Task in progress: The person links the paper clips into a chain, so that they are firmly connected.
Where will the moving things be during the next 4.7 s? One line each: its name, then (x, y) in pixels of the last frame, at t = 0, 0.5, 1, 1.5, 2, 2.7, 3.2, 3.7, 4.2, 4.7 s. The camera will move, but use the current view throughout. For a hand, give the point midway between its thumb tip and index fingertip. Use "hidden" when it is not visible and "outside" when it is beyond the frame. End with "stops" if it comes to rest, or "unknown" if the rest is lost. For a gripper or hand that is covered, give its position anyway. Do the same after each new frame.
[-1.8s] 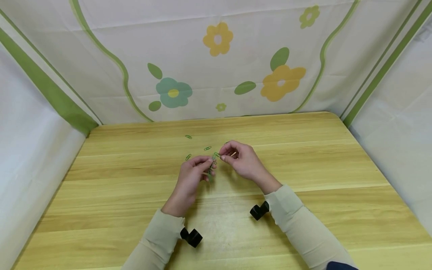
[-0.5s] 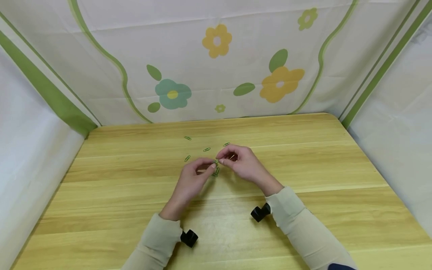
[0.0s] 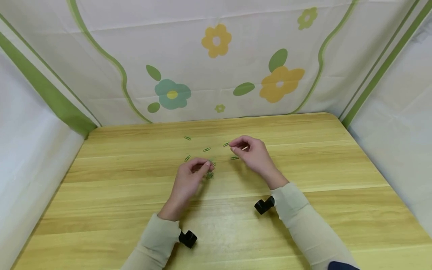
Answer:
green paper clip chain: (211, 172) (195, 172) (192, 173) (194, 173) (197, 172) (198, 171) (201, 172) (208, 169) (212, 168) (213, 170)
green paper clip: (234, 158) (234, 158) (234, 158) (234, 158) (234, 158) (233, 157) (231, 152) (224, 150) (217, 150) (217, 152)
left hand: (211, 164) (194, 160) (191, 161) (194, 161) (197, 160) (200, 159) (203, 159) (211, 159) (215, 157) (216, 158)
right hand: (231, 148) (238, 154) (236, 157) (236, 159) (237, 159) (235, 158) (233, 152) (225, 150) (219, 151) (219, 151)

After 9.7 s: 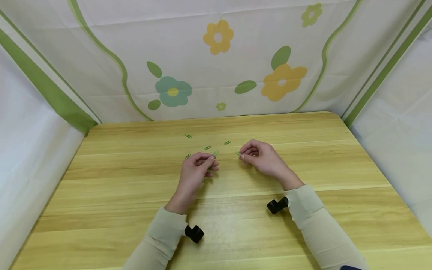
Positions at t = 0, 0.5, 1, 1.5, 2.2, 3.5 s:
green paper clip: (240, 154) (235, 153) (233, 152) (231, 152) (228, 151) (220, 150)
right hand: (241, 155) (238, 155) (236, 153) (234, 153) (232, 153) (224, 153)

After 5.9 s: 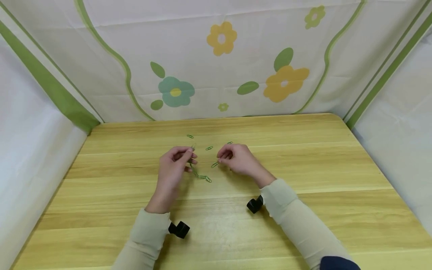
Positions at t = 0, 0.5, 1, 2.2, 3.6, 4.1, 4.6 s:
green paper clip chain: (196, 173) (178, 165) (186, 167) (205, 170) (204, 169) (206, 172) (200, 172)
green paper clip: (215, 165) (214, 166) (214, 163) (215, 155) (216, 154) (216, 152) hidden
left hand: (193, 150) (177, 145) (189, 152) (211, 158) (210, 157) (213, 156) (204, 154)
right hand: (218, 160) (216, 166) (217, 163) (216, 153) (219, 154) (219, 151) (235, 138)

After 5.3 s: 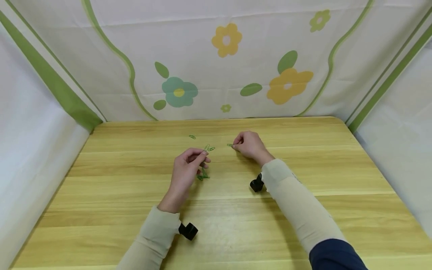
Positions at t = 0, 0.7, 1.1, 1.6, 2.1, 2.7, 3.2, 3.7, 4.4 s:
green paper clip chain: (203, 173) (208, 169) (209, 168) (211, 168) (213, 167) (213, 168) (210, 170) (209, 172) (213, 172)
green paper clip: (231, 145) (228, 145) (224, 147) (222, 149) (222, 151) (222, 153) (220, 155) (222, 153) (218, 151)
left hand: (206, 154) (213, 153) (214, 154) (217, 154) (218, 154) (218, 155) (215, 156) (214, 160) (217, 158)
right hand: (234, 147) (230, 145) (226, 145) (224, 147) (223, 150) (222, 155) (223, 157) (225, 154) (219, 151)

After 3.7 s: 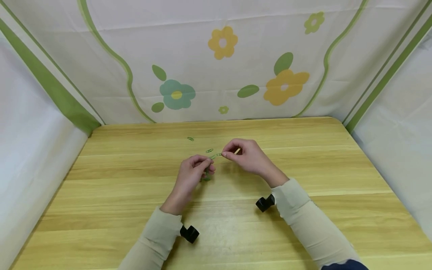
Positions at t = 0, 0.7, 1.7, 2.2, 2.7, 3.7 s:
green paper clip chain: (207, 173) (211, 174) (149, 162) (168, 160) (206, 164) (206, 167)
green paper clip: (209, 150) (209, 150) (210, 152) (214, 147) (218, 142) (215, 147)
left hand: (211, 161) (214, 159) (135, 136) (169, 143) (210, 153) (212, 155)
right hand: (222, 155) (217, 152) (212, 153) (215, 149) (219, 145) (217, 149)

